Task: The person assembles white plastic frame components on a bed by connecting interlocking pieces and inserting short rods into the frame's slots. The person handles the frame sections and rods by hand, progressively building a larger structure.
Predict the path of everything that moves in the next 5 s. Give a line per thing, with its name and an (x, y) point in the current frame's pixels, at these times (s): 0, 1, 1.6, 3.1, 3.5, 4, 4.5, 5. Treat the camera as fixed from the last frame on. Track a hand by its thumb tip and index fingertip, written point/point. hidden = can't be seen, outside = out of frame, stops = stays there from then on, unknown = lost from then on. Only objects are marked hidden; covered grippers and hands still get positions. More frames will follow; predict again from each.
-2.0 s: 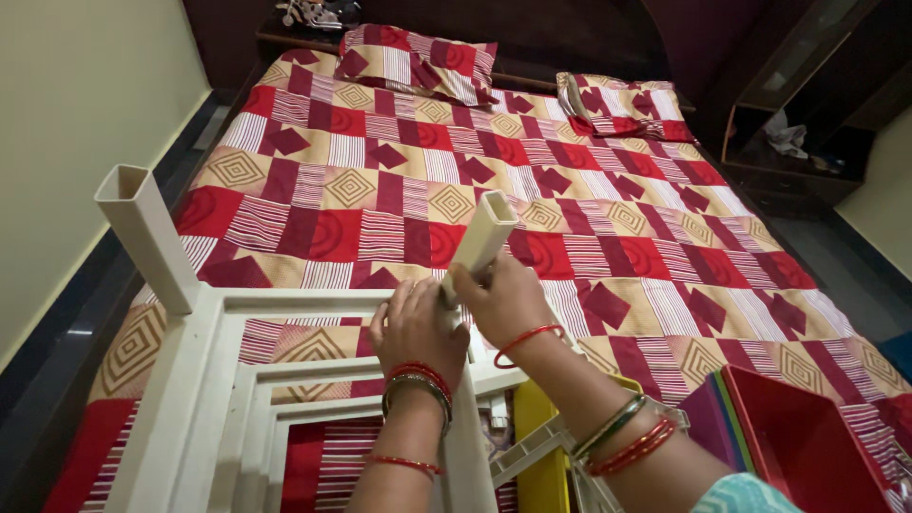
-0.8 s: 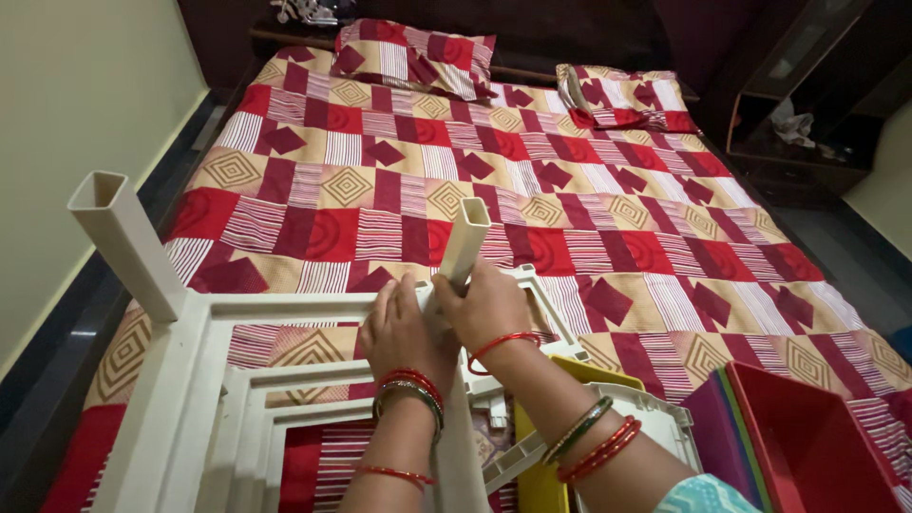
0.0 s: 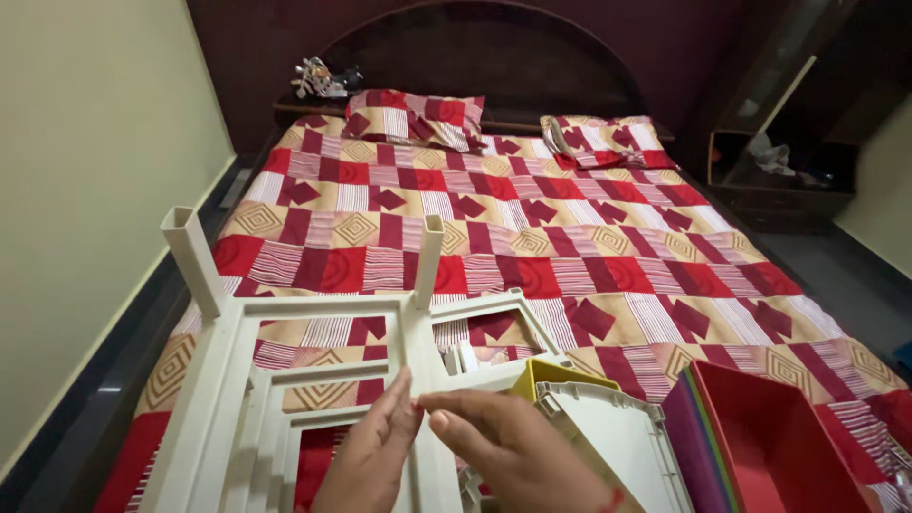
white rectangular plastic frame: (559, 427) (559, 427) (559, 427) outside outside (612, 447) (594, 422) (629, 412)
left hand: (416, 403)/(408, 374) outside outside/(688, 492) outside outside outside/(663, 504) (727, 478)/(719, 475) (706, 490)/(703, 466)
right hand: (443, 421)/(429, 401) outside outside/(729, 493) outside outside outside/(748, 512) outside/(787, 502) outside

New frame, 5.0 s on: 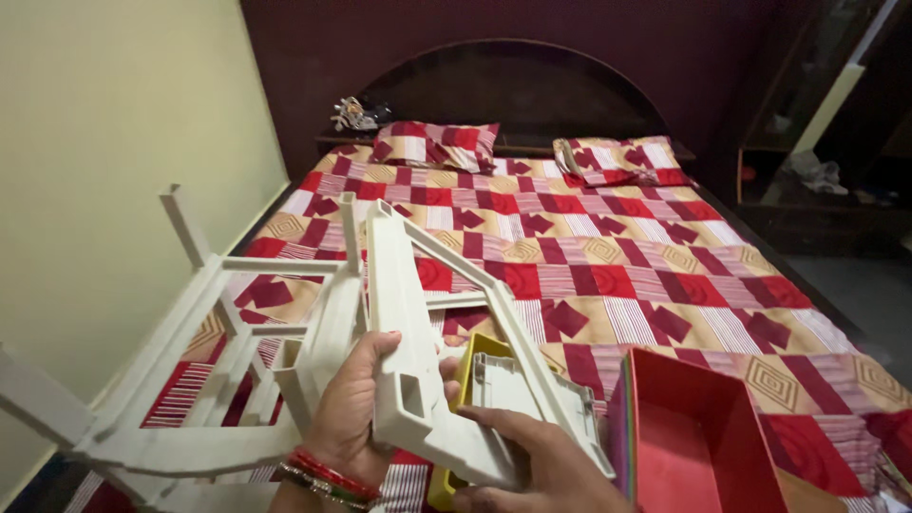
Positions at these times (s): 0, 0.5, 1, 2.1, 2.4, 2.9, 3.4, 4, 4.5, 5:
white rectangular plastic frame: (463, 342) (360, 264) (263, 220) (269, 263) (262, 259) (244, 251) (225, 231) (234, 241) (222, 242) (219, 239)
left hand: (392, 331)/(431, 338) (175, 282)/(237, 278) (172, 333)/(157, 260) (132, 359)/(168, 309) (168, 380)/(192, 304) (182, 343)/(219, 291) (145, 335)/(185, 290) (164, 360)/(204, 297) (265, 345)/(312, 291) (249, 339)/(298, 273)
right hand: (457, 501)/(456, 409) (286, 431)/(292, 343) (135, 374)/(169, 304) (163, 403)/(182, 330) (250, 370)/(229, 319) (231, 350)/(225, 284) (305, 327)/(272, 254) (296, 353)/(286, 271) (323, 347)/(338, 275) (309, 343)/(312, 284)

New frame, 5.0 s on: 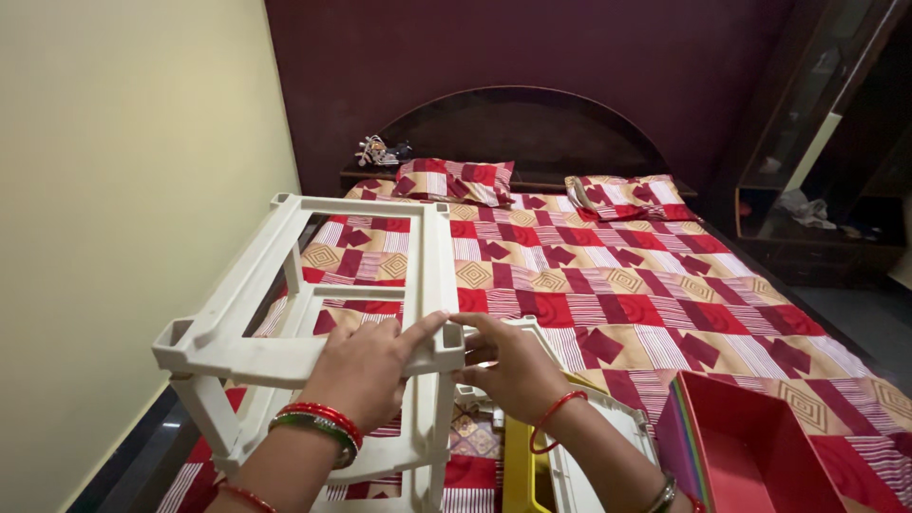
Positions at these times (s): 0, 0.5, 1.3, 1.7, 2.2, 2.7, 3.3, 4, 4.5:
white rectangular plastic frame: (342, 279) (342, 280) (337, 279) (340, 278) (335, 282) (302, 278) (253, 295) (248, 302) (224, 300)
left hand: (400, 374)/(442, 311) (396, 364)/(442, 312) (389, 379)/(441, 318) (406, 374)/(446, 321) (406, 371)/(441, 319) (287, 392)/(282, 313) (169, 393)/(127, 326) (185, 401)/(178, 380) (187, 402)/(194, 371)
right hand: (457, 378)/(452, 321) (455, 376)/(455, 327) (444, 394)/(453, 334) (452, 398)/(457, 337) (449, 410)/(455, 331) (294, 427)/(286, 319) (164, 416)/(111, 341) (107, 408)/(107, 352) (113, 410)/(102, 350)

